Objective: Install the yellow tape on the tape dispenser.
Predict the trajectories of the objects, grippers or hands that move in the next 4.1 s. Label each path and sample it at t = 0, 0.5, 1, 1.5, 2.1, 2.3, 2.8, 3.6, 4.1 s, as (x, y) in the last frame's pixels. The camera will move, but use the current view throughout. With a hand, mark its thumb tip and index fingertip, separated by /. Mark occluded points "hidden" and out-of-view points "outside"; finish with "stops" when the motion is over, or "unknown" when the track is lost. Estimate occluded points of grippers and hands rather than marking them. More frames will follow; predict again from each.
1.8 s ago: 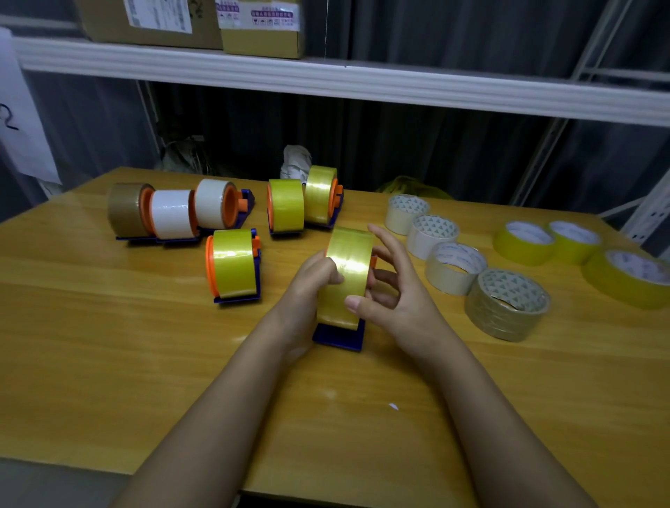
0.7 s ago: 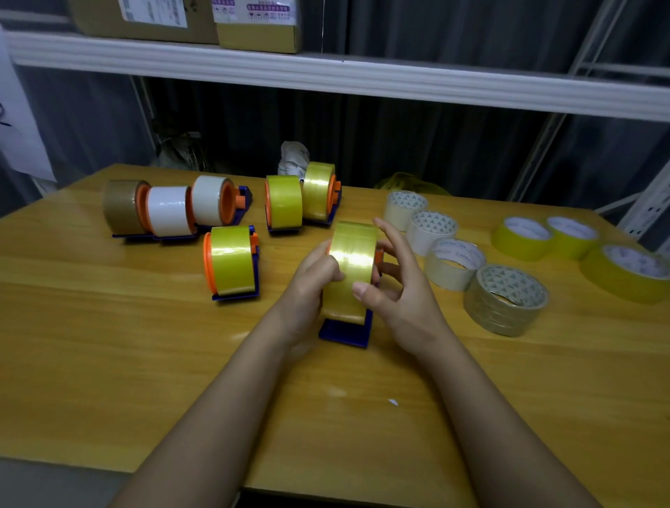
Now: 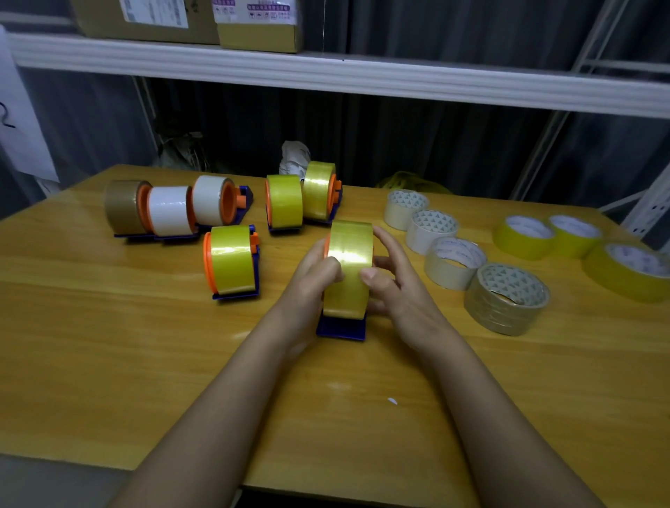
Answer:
left hand: (350, 275)/(366, 241) (344, 269)/(365, 243) (349, 274)/(368, 240) (370, 254)/(378, 242) (358, 252)/(373, 261) (359, 253)/(373, 261) (357, 242)/(376, 250) (356, 245)/(383, 254) (358, 237)/(378, 264)
right hand: (361, 269)/(367, 220) (350, 281)/(364, 216) (367, 261)/(368, 230) (377, 252)/(376, 244) (370, 257)/(366, 247) (372, 252)/(368, 246) (369, 254)/(367, 246) (370, 252)/(369, 246) (373, 249)/(372, 251)

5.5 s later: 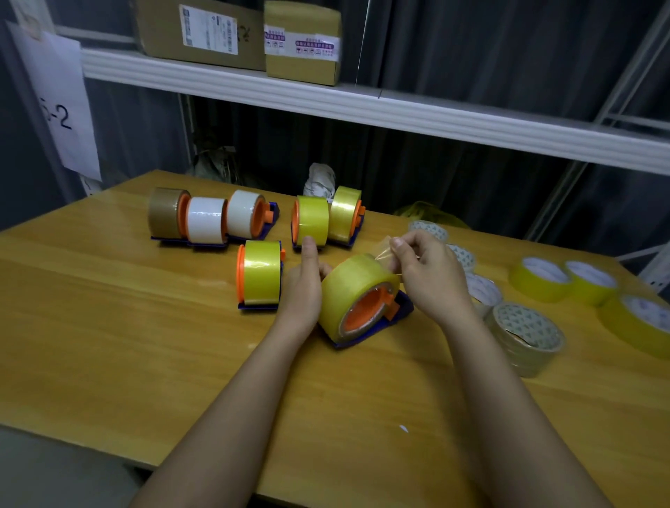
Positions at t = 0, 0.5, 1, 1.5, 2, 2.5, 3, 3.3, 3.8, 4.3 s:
left hand: (307, 231)/(335, 284) (393, 303)/(370, 262) (369, 275)/(370, 252) (354, 260)/(356, 254) (403, 258)/(361, 268) (376, 263)/(366, 272) (393, 262)/(382, 265) (396, 263)/(378, 279) (390, 279)/(379, 283) (376, 262)/(373, 273)
right hand: (393, 234)/(388, 251) (401, 241)/(401, 253) (428, 256)/(418, 265) (458, 263)/(447, 272) (458, 264)/(447, 272) (450, 272)/(442, 280) (448, 279)/(440, 287) (455, 278)/(446, 287) (465, 277)/(454, 287) (456, 285)/(444, 297)

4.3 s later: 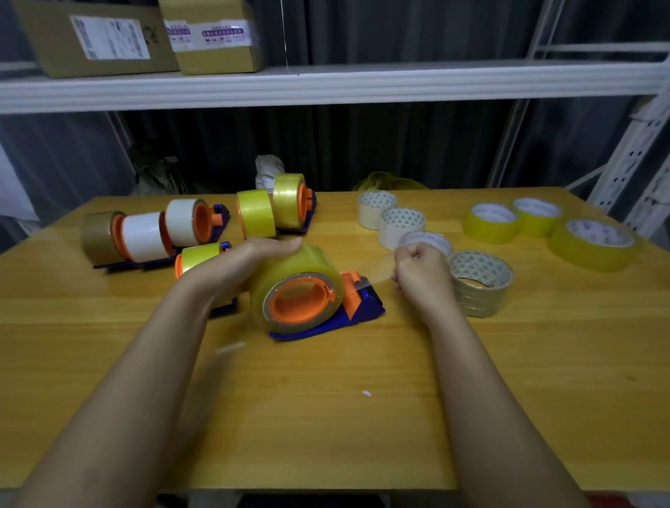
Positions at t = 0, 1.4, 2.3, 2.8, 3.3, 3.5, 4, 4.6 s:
blue-orange dispenser with large yellowish tape roll: (308, 293) (317, 286) (317, 290) (307, 282) (309, 286) (310, 284) (319, 273) (319, 269)
left hand: (306, 242)/(312, 254) (297, 235)/(292, 277) (293, 255)/(286, 289) (278, 243)/(275, 281) (283, 249)/(281, 285) (284, 248)/(279, 285) (284, 258)/(287, 276) (294, 256)/(298, 276)
right hand: (400, 248)/(393, 261) (405, 245)/(412, 261) (392, 228)/(391, 253) (392, 225)/(388, 247) (403, 225)/(395, 241) (407, 224)/(400, 239) (423, 211)/(413, 226) (411, 210)/(400, 225)

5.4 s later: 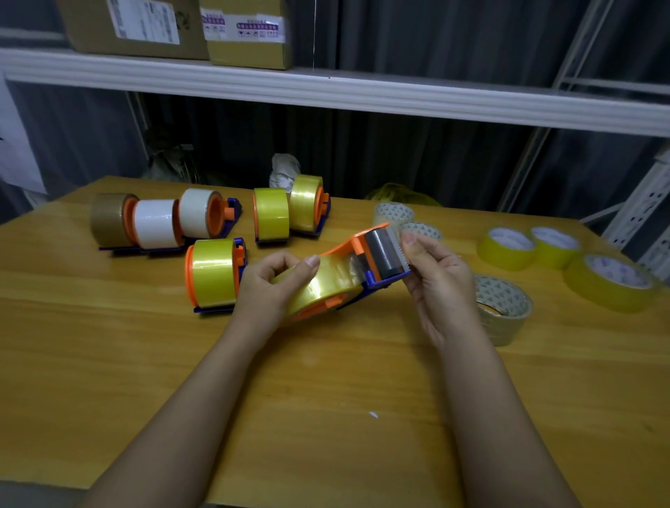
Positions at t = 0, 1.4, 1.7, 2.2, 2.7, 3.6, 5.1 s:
left hand: (318, 258)/(307, 281) (319, 259)/(307, 279) (316, 260)/(306, 275) (323, 261)/(311, 276) (315, 259)/(320, 268) (306, 251)/(310, 271) (302, 249)/(307, 271)
right hand: (405, 237)/(401, 233) (408, 238)/(401, 235) (404, 246)/(389, 243) (419, 232)/(420, 242) (430, 233)/(427, 242) (398, 246)/(389, 244) (399, 240)/(382, 238)

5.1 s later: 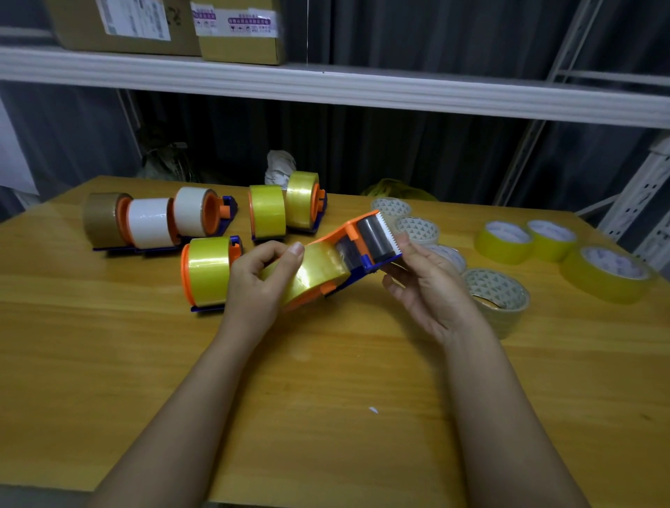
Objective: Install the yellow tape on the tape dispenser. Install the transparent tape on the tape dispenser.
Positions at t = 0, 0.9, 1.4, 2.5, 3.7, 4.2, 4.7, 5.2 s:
blue-orange dispenser with large yellowish tape roll: (329, 266) (317, 261) (327, 254) (285, 264) (283, 237) stops
blue-orange dispenser with bright yellow tape: (208, 272) (208, 272) (208, 272) (223, 260) (233, 266) stops
blue-orange dispenser with transparent tape: (199, 212) (199, 212) (199, 212) (199, 212) (207, 207) (187, 163) (308, 174) (373, 256)
left hand: (299, 246)/(304, 268) (284, 232)/(299, 249) (287, 227)/(312, 235) (242, 258)/(193, 227) (215, 198)/(185, 193) (186, 141)/(162, 129) (257, 150)/(256, 127) (347, 232)/(335, 211)
right hand: (396, 235)/(379, 234) (368, 252)/(370, 215) (327, 277)/(361, 216) (313, 211)/(312, 253) (257, 178)/(256, 173) (273, 187)/(267, 183) (328, 163)/(342, 150) (383, 248)/(400, 217)

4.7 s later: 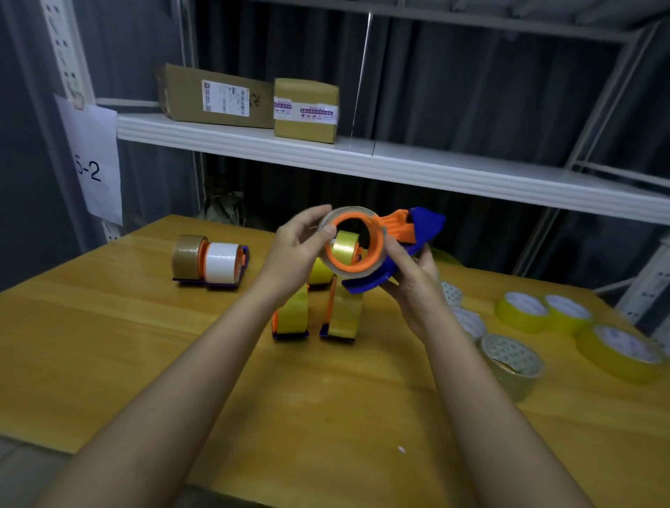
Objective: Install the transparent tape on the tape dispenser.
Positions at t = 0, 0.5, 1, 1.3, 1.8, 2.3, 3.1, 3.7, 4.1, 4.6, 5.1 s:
blue-orange dispenser with transparent tape: (366, 246) (411, 315) (393, 326) (379, 340) (385, 330) (381, 335) stops
left hand: (333, 227)/(331, 208) (395, 295)/(382, 275) (373, 297)/(370, 277) (381, 309)/(371, 287) (367, 307)/(362, 283) (359, 307)/(359, 283) stops
right hand: (383, 241)/(392, 228) (421, 310)/(434, 284) (413, 317)/(423, 288) (394, 328)/(393, 319) (407, 323)/(406, 315) (403, 346)/(408, 309) (394, 344)/(403, 313) (392, 353)/(402, 316) (384, 350)/(399, 318) stops

